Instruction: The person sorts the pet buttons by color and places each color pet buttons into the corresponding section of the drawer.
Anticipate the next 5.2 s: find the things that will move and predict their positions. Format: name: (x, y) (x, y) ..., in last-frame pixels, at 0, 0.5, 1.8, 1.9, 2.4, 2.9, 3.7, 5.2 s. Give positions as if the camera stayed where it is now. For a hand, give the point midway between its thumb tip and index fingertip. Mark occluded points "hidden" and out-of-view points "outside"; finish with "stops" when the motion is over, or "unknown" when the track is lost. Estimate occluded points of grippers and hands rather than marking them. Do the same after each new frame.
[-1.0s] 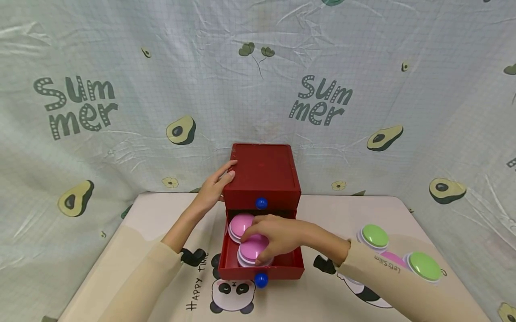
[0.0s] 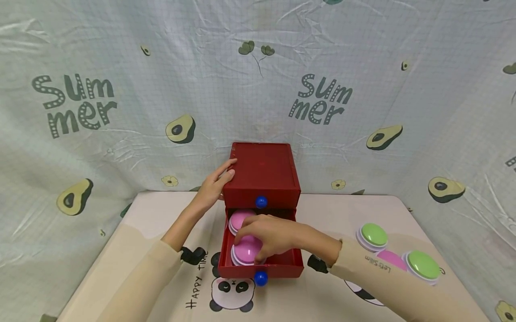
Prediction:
right hand: (242, 255) (241, 251) (256, 241) (264, 238) (316, 225) (363, 239) (382, 263) (383, 261)

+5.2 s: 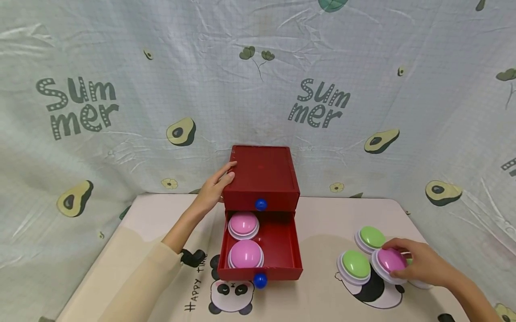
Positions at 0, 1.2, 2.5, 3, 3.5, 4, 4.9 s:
pink pet button: (389, 264) (345, 230) (280, 229) (274, 233) (274, 235) stops
right hand: (382, 263) (336, 231) (273, 233) (266, 235) (266, 238) (267, 241) (267, 236)

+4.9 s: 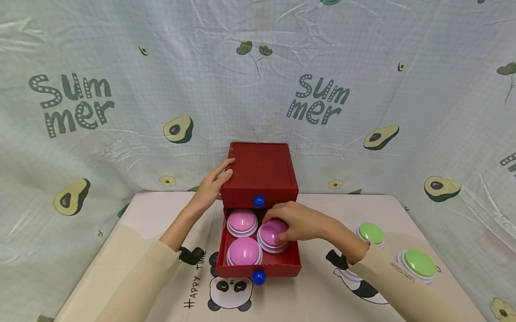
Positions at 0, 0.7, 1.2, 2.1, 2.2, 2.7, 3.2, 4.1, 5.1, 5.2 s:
pink pet button: (244, 253) (244, 253) (244, 253) (244, 253) (244, 253) (244, 253) (244, 246) (245, 229) (246, 217) (246, 215)
pink pet button: (273, 235) (273, 235) (273, 235) (273, 235) (273, 235) (273, 235) (273, 230) (272, 219) (273, 213) (273, 213)
red drawer with blue knob: (259, 246) (259, 246) (259, 246) (259, 246) (259, 246) (259, 246) (259, 242) (258, 232) (258, 225) (258, 224)
right hand: (266, 234) (272, 254) (265, 295) (249, 284) (249, 283) (248, 284) (247, 277) (247, 256) (248, 241) (249, 239)

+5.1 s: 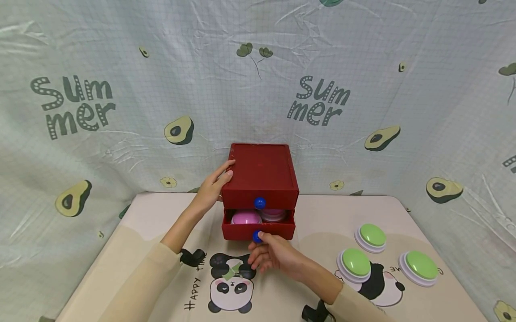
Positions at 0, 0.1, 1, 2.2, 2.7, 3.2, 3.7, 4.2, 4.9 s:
red drawer with blue knob: hidden hidden (258, 234) (258, 233) (258, 236) (258, 252) (258, 263) stops
right hand: (249, 242) (249, 241) (250, 230) (253, 242) (250, 249) (251, 278) (252, 297) (251, 308) (267, 306)

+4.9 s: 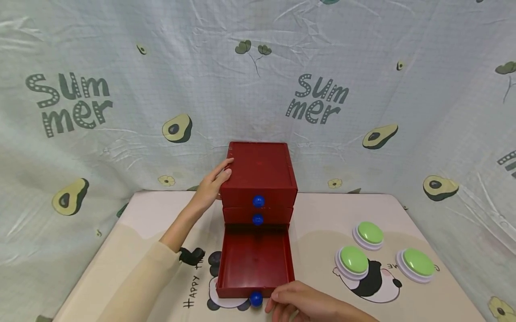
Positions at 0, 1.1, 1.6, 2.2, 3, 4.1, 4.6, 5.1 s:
green pet button: (368, 234) (368, 234) (368, 234) (367, 234) (358, 225) (304, 230) (271, 245) (247, 253)
right hand: (266, 303) (355, 225) (360, 233) (359, 234) (349, 225) (296, 234) (263, 249) (238, 257)

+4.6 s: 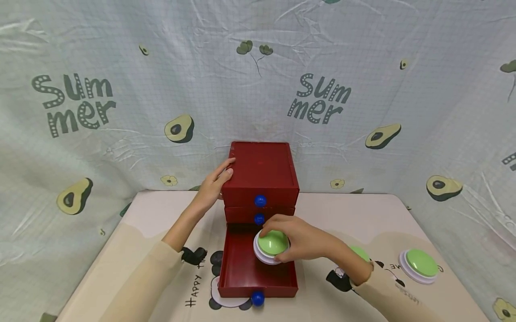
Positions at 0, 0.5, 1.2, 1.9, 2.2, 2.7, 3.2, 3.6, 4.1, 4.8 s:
green pet button: (272, 245) (248, 253) (243, 247) stops
right hand: (264, 249) (240, 257) (233, 248) (237, 247) (238, 246) (246, 250) (296, 242) (337, 251) (346, 260) (344, 260)

